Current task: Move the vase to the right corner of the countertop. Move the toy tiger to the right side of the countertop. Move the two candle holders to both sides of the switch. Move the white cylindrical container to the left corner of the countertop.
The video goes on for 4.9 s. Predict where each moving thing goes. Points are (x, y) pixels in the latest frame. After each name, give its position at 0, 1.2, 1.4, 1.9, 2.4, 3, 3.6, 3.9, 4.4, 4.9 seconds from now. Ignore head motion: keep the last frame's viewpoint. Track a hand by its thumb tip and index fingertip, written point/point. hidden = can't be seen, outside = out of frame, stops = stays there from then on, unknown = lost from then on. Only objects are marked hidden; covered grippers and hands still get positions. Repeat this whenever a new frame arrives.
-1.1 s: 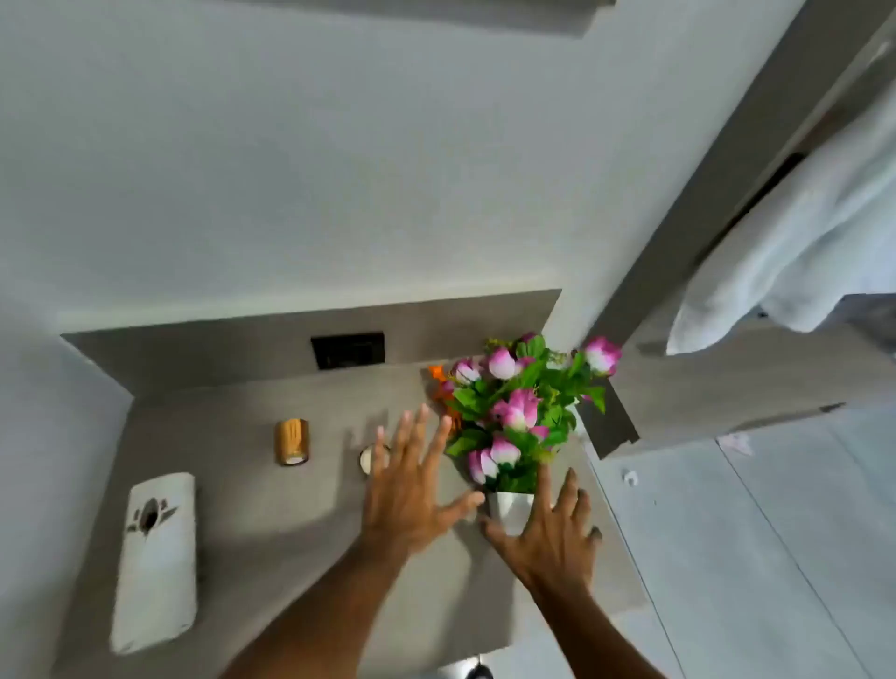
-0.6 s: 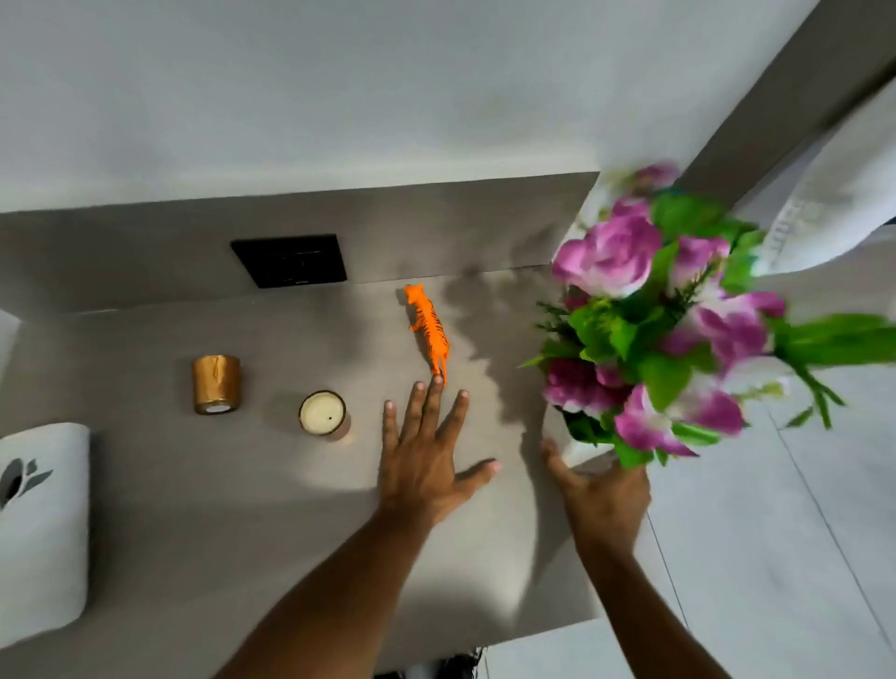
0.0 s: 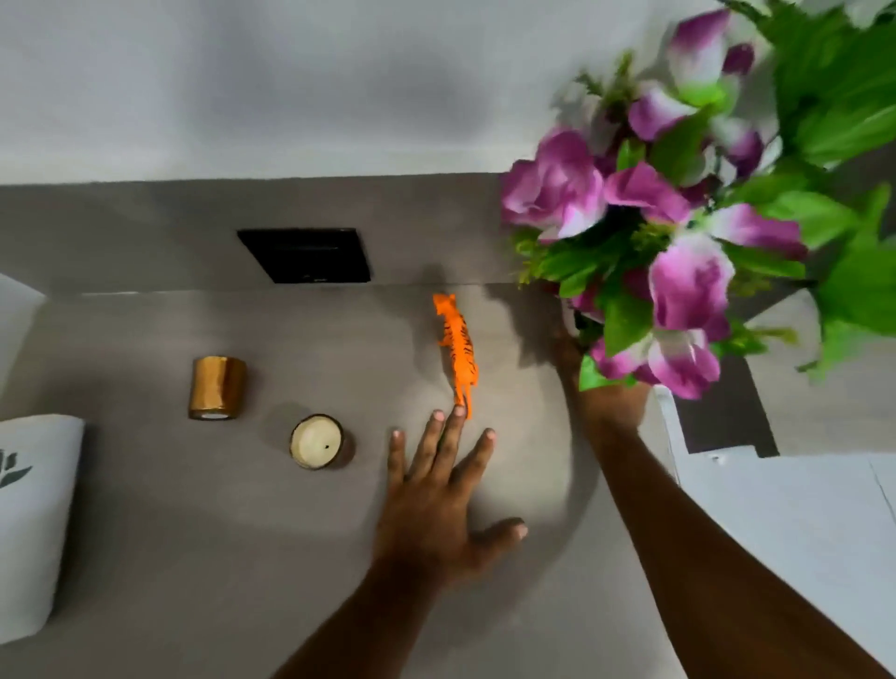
white vase with pink flowers: (665, 252) (692, 218) stops
orange toy tiger: (458, 351) (452, 339) (452, 331) (458, 337) (459, 329) stops
gold candle holder: (217, 388) (217, 388) (217, 388) (217, 388) (217, 377) (259, 294) (246, 303) stops
gold candle holder: (321, 442) (321, 442) (321, 442) (321, 442) (313, 432) (388, 291) (376, 295) stops
white cylindrical container: (34, 521) (34, 521) (34, 521) (34, 521) (34, 521) (34, 521) (32, 522) outside outside hidden
left hand: (521, 522)/(488, 431) (405, 596)/(380, 479) (402, 597)/(378, 478) (399, 582)/(372, 477) (242, 369)/(194, 369) (292, 304)/(247, 286) (67, 481)/(23, 471) (28, 329)/outside (62, 319)/outside (543, 492)/(562, 476)
right hand: (571, 359)/(588, 356) (466, 313)/(441, 318) (459, 308)/(436, 315) (482, 310)/(440, 310) (263, 462)/(315, 395) (356, 296)/(398, 274) (140, 465)/(169, 396) (144, 466)/(173, 402) (136, 462)/(169, 394) (596, 456)/(610, 439)

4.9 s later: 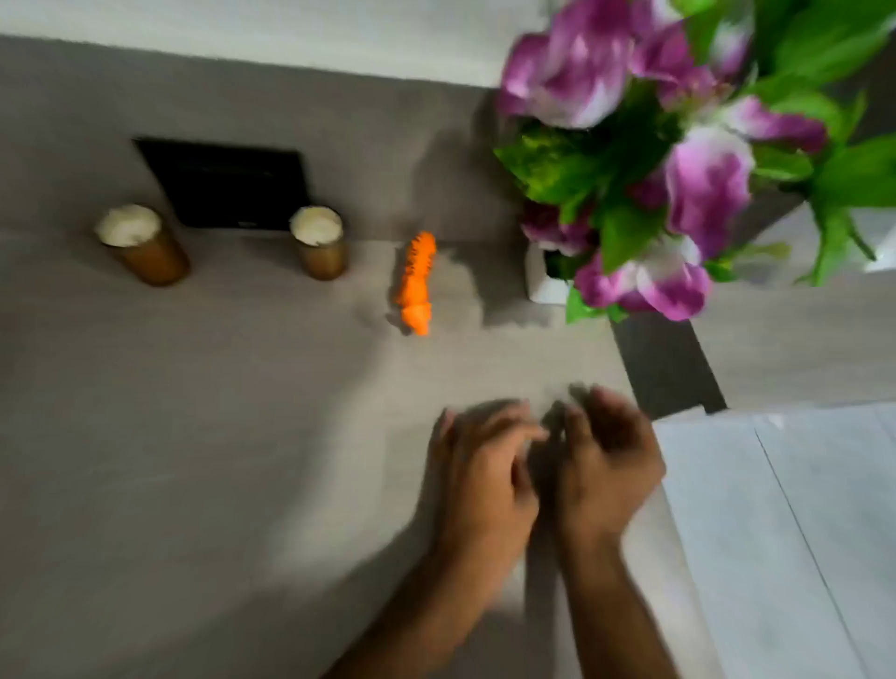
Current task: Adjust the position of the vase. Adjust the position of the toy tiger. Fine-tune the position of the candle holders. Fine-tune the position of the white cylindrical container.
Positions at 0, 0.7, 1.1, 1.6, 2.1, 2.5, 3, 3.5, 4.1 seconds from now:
white vase with pink flowers: (637, 189) (627, 224) (620, 222) (620, 222) (620, 222) hidden hidden hidden hidden
orange toy tiger: (417, 283) (417, 283) (417, 283) (454, 272) (452, 280) (452, 280) (452, 280) hidden hidden
gold candle holder: (143, 245) (143, 245) (143, 245) (143, 245) (143, 245) (146, 227) (117, 225) outside outside
gold candle holder: (319, 242) (319, 242) (319, 242) (319, 242) (319, 242) (339, 235) (347, 233) stops
left hand: (519, 455)/(539, 435) (569, 296)/(554, 271) (377, 455)/(370, 390) (337, 435)/(312, 337) (184, 324)/(85, 277) (193, 258)/(133, 217) (188, 253)/(101, 208) outside outside
right hand: (571, 413)/(587, 391) (589, 294)/(605, 285) (437, 396)/(462, 339) (435, 270)/(465, 262) (272, 339)/(313, 293) (296, 249)/(350, 222) (270, 253)/(345, 238) outside outside

